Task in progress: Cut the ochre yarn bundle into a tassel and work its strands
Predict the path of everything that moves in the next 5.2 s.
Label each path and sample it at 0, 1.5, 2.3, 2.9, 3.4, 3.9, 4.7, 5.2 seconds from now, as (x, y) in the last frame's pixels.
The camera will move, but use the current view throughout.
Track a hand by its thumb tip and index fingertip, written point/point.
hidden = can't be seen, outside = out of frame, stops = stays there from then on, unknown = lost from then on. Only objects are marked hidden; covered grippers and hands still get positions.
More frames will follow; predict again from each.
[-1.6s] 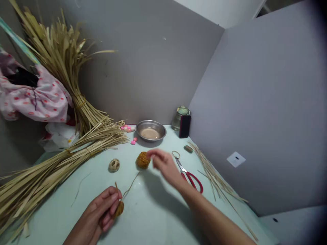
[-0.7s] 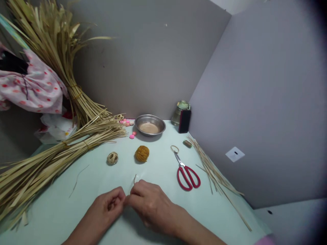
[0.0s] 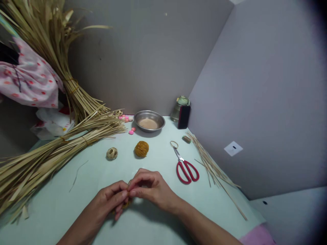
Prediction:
ochre yarn bundle (tassel): (125, 203) (117, 200) (126, 202) (120, 208) (119, 208) (122, 202) (120, 210) (120, 199)
left hand: (132, 188)/(131, 200) (133, 191)/(127, 185) (131, 187)/(126, 182) (129, 183)/(132, 185) (129, 183)/(129, 193) (122, 178)/(121, 193) (131, 190)/(130, 198) (122, 177)/(122, 173)
right hand: (128, 198)/(128, 193) (127, 199)/(135, 196) (125, 191)/(127, 187) (132, 190)/(135, 196) (130, 193)/(129, 196) (141, 177)/(146, 187) (122, 211)/(131, 194) (130, 194)/(129, 185)

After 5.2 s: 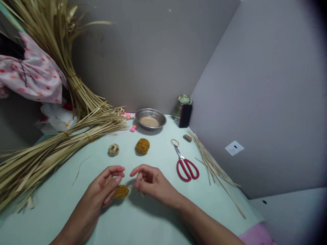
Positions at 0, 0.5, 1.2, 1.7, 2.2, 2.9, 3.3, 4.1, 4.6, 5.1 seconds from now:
ochre yarn bundle (tassel): (121, 193) (137, 161) (103, 162) (114, 166) (118, 169) (115, 165) (127, 173) (127, 174) (128, 176) (128, 176)
red-handled scissors: (184, 164) (184, 164) (184, 164) (188, 164) (183, 182) (141, 188) (146, 182) (148, 187) stops
left hand: (123, 172)/(123, 169) (123, 173)/(124, 180) (116, 170)/(118, 165) (121, 172)/(127, 171) (116, 169)/(125, 173) (117, 167)/(117, 180) (130, 180)/(130, 190) (123, 180)/(126, 190) (124, 183)/(129, 190) (124, 184)/(131, 187)
right hand: (131, 188)/(130, 180) (142, 162)/(147, 171) (166, 165)/(161, 157) (191, 168)/(189, 162) (196, 185)/(166, 172) (154, 183)/(128, 194) (155, 179)/(134, 189) (156, 183)/(130, 190) (153, 182)/(130, 189) (149, 182)/(128, 191)

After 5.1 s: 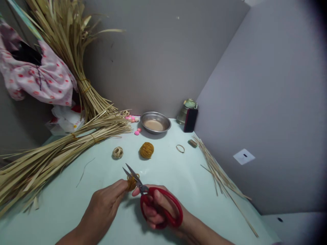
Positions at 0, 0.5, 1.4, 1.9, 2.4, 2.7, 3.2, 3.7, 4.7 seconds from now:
ochre yarn bundle (tassel): (132, 182) (123, 176) (118, 173) (125, 184) (130, 184) (126, 177) (123, 175) (121, 177) (129, 193)
red-handled scissors: (152, 198) (163, 190) (157, 204) (159, 199) (161, 195) (160, 200) (158, 205) (157, 204) (155, 204)
left hand: (127, 189)/(134, 193) (130, 182)/(130, 177) (117, 176)/(118, 169) (121, 186)/(128, 181) (127, 187)/(132, 180) (120, 178)/(127, 177) (124, 177)/(125, 173) (116, 173)/(112, 192) (129, 186)/(136, 187)
right hand: (154, 191)/(131, 197) (168, 180)/(144, 182) (156, 199)/(138, 204) unknown

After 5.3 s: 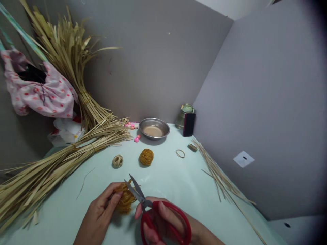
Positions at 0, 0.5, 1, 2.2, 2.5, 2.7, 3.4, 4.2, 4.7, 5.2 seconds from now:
ochre yarn bundle (tassel): (125, 197) (122, 197) (130, 210) (128, 204) (122, 195) (114, 188) (128, 208) (142, 209) (132, 199) (135, 200)
red-handled scissors: (155, 212) (153, 215) (154, 210) (155, 211) (157, 210) (154, 218) (152, 218) (158, 196) (161, 192) (157, 197)
left hand: (123, 189)/(127, 185) (120, 188)/(123, 185) (128, 201)/(135, 201) (127, 197)/(129, 196) (121, 184)/(122, 184) (115, 180)/(116, 178) (130, 194)/(135, 193) (141, 204)/(141, 203) (133, 193)/(132, 204) (136, 200)/(133, 196)
right hand: (163, 199)/(135, 220) (161, 201)/(135, 225) (157, 193)/(134, 213) (158, 196)/(135, 211) (162, 199)/(136, 211) (161, 210)/(132, 226) (159, 217)/(132, 229) (142, 213)/(146, 185) (148, 198)/(149, 181) (142, 209)/(145, 189)

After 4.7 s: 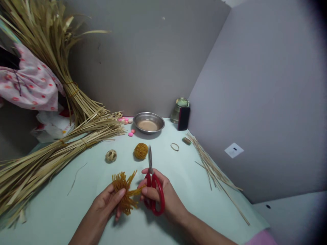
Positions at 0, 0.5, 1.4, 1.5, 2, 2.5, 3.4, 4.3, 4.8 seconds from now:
ochre yarn bundle (tassel): (125, 193) (128, 193) (127, 196) (124, 195) (125, 198) (129, 202) (134, 194) (134, 192) (132, 184)
red-handled scissors: (153, 184) (149, 188) (158, 174) (170, 167) (180, 174) stops
left hand: (126, 187)/(126, 197) (129, 193)/(127, 189) (127, 187)/(126, 192) (125, 184)/(125, 189) (125, 188)/(122, 193) (126, 190)/(124, 196) (89, 170)/(92, 172) (125, 192)/(124, 199) (121, 185)/(117, 198)
right hand: (141, 190)/(143, 174) (135, 201)/(139, 182) (156, 179)/(157, 166) (170, 171)/(168, 163) (157, 181)/(158, 155) (128, 205)/(117, 189) (134, 203)/(128, 206) (129, 201)/(123, 190) (130, 195)/(128, 190)

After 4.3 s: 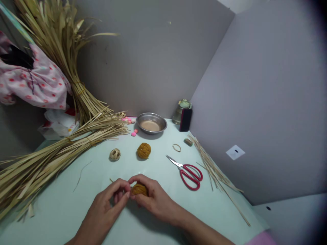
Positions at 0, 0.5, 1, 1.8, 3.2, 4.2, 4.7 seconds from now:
ochre yarn bundle (tassel): (139, 191) (137, 183) (133, 183) (137, 187) hidden (133, 190) (133, 208)
left hand: (130, 190)/(129, 197) (126, 183)/(123, 195) (131, 187)/(127, 199) (139, 198)/(135, 200) (136, 203)/(137, 210) (130, 186)/(127, 192) (131, 186)/(129, 197)
right hand: (134, 199)/(128, 188) (136, 193)/(133, 188) (145, 172)/(144, 172) (131, 194)/(133, 184) (132, 196)/(129, 177) (135, 186)/(132, 187) (136, 190)/(134, 193)

